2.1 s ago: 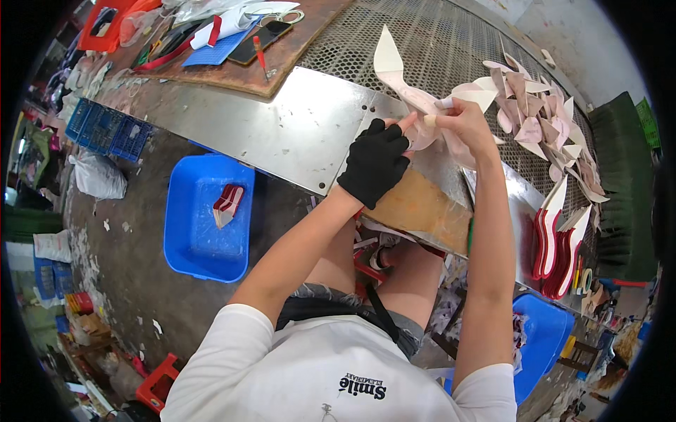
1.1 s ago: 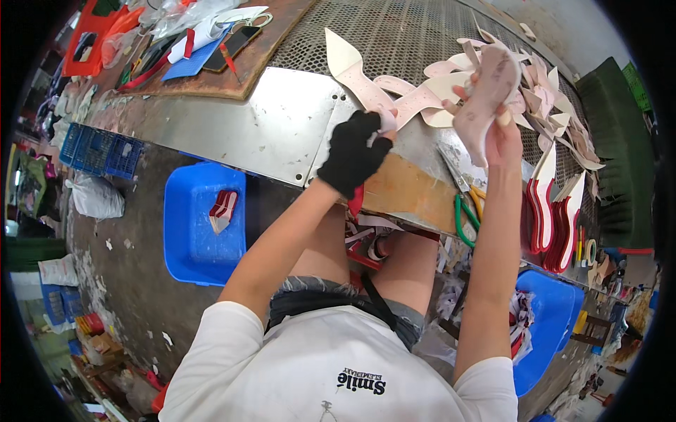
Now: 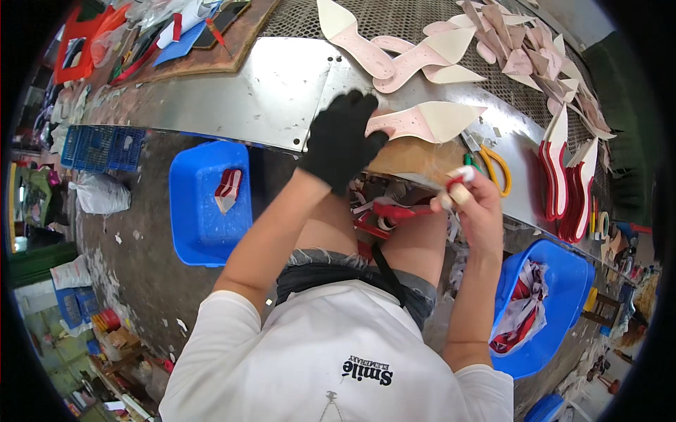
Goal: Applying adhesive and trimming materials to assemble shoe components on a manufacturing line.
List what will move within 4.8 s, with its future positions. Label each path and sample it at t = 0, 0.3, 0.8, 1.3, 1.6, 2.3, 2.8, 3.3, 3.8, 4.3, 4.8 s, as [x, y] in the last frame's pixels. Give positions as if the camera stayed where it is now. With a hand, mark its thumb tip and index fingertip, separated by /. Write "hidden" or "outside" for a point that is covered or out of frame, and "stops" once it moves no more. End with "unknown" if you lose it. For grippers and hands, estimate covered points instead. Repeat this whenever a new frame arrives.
pink insole with cream pointed toe: [417, 122] [418, 108] [391, 123] [393, 131] [389, 131] [392, 133] [395, 142] [399, 146] [412, 156] [417, 165] [409, 194]
red binding strip: [438, 200] [448, 189] [447, 183] [411, 119] [401, 116] [416, 174] [416, 138] [414, 140] [425, 151] [436, 164] [446, 188]
left hand: [391, 137]/[377, 116] [394, 123]/[385, 116] [357, 107]/[327, 60] [367, 116]/[370, 96] [369, 112]/[374, 87] [384, 114]/[385, 99] [384, 122]/[394, 114] [387, 126]/[402, 111] [408, 134]/[424, 125] [403, 156]/[406, 150] [389, 203]/[399, 178]
right hand: [456, 189]/[450, 186] [449, 179]/[444, 174] [444, 169]/[445, 159] [414, 118]/[410, 110] [403, 115]/[411, 117] [406, 113]/[409, 106] [411, 138]/[417, 134] [426, 140]/[429, 131] [440, 159]/[442, 147] [452, 177]/[454, 166] [472, 181]/[477, 182]

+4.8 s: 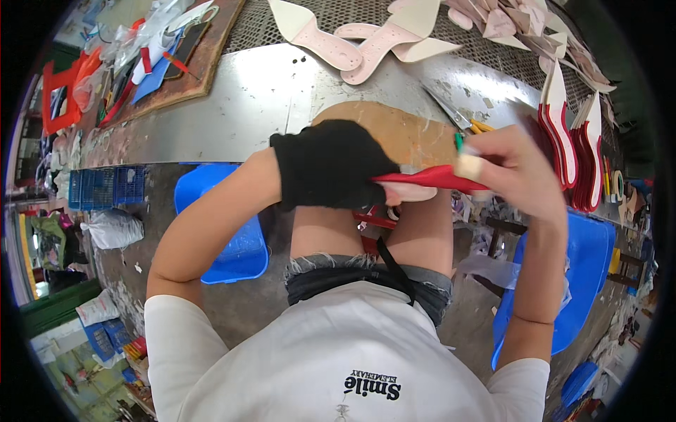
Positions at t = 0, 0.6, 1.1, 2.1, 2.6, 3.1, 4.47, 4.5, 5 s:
pink insole with cream pointed toe: [396, 190] [366, 164] [374, 157] [316, 148] [306, 171] [313, 157] [408, 132] [407, 132] [406, 179]
red binding strip: [433, 177] [401, 122] [383, 111] [353, 144] [306, 131] [310, 122] hidden hidden hidden
scissors with green and yellow handles: [463, 124] [463, 124] [463, 124] [463, 124] [470, 135] [396, 198] [447, 144] stops
left hand: [375, 203]/[383, 174] [355, 128]/[374, 116] [347, 109]/[356, 88] [343, 131]/[342, 117] [283, 124]/[311, 126] [287, 120]/[310, 117] [393, 157]/[384, 147] [393, 163]/[384, 152] [417, 177]/[409, 179]
right hand: [460, 166]/[467, 165] [426, 181]/[430, 177] [405, 174]/[415, 156] [404, 178]/[393, 158] [488, 163]/[493, 142] [378, 233]/[403, 203] [419, 146]/[420, 145] [423, 143]/[424, 146] [441, 98]/[444, 123]

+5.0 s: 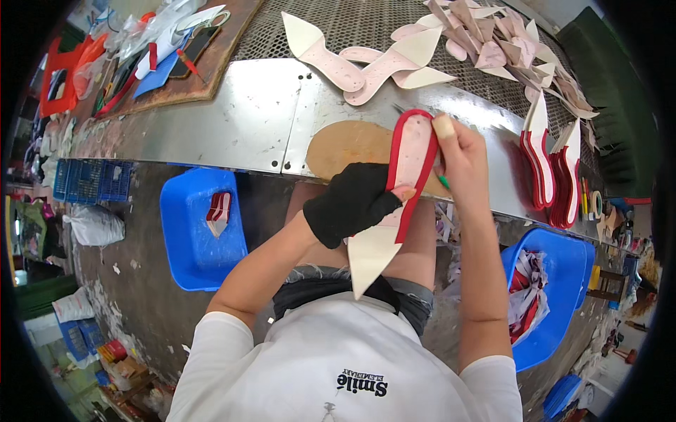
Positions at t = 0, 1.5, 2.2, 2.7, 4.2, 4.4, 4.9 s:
pink insole with cream pointed toe: [399, 195] [391, 171] [402, 151] [380, 134] [538, 150] stops
pink insole with cream pointed toe: [321, 57] [321, 57] [321, 57] [321, 57] [318, 56] [320, 35] [341, 143]
red binding strip: hidden hidden hidden hidden [365, 129] [373, 116] [381, 164]
left hand: [410, 193]/[401, 195] [381, 164]/[393, 146] [403, 197]/[393, 177] [380, 146]/[381, 146] [363, 136]/[357, 133] [365, 128]/[360, 122] [378, 179]/[388, 177]
right hand: [435, 124]/[436, 146] [433, 119]/[426, 123] [408, 115]/[432, 72] [395, 174]/[398, 170] [334, 80]/[344, 55] [343, 63]/[350, 48] [404, 177]/[403, 148]

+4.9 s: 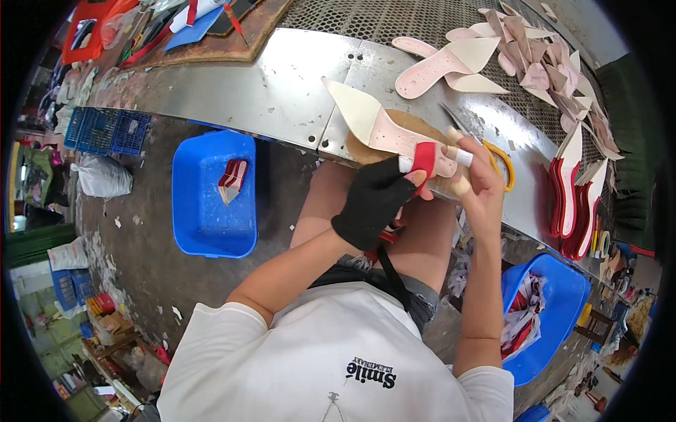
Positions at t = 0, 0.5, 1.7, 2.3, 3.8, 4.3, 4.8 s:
pink insole with cream pointed toe: [391, 131] [382, 132] [373, 125] [377, 124] [437, 160] [423, 191] [421, 179]
red binding strip: [424, 160] [451, 162] [403, 113] [427, 175] [440, 161] [447, 179] [452, 147]
left hand: [419, 174]/[427, 175] [339, 96]/[310, 78] [379, 110]/[374, 97] [390, 112]/[391, 96] [411, 159]/[416, 145] [392, 195]/[407, 168] [415, 147]/[416, 149]
right hand: [441, 178]/[446, 149] [451, 169]/[447, 166] [405, 110]/[417, 115] [403, 109]/[407, 106] [455, 168]/[459, 156] [483, 171]/[481, 177] [463, 185]/[459, 180]

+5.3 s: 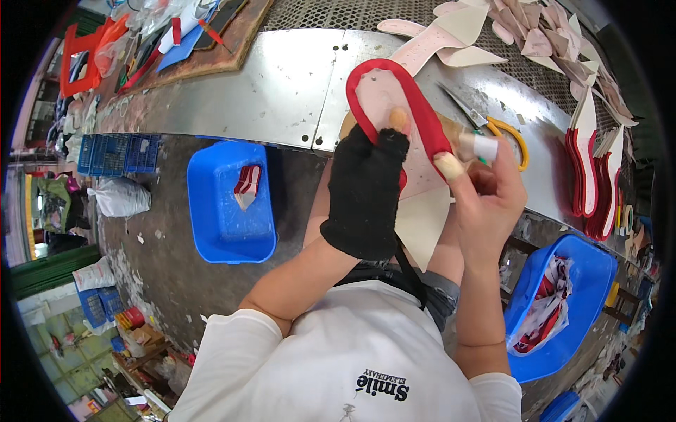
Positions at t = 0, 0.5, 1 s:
pink insole with cream pointed toe: [410, 158] [404, 156] [387, 155]
red binding strip: [429, 124] [421, 114] [423, 151]
left hand: [395, 114]/[410, 135] [427, 131]/[439, 113] [400, 114]/[417, 129]
right hand: [445, 164]/[455, 156] [438, 148]/[438, 131] [448, 183]/[448, 162]

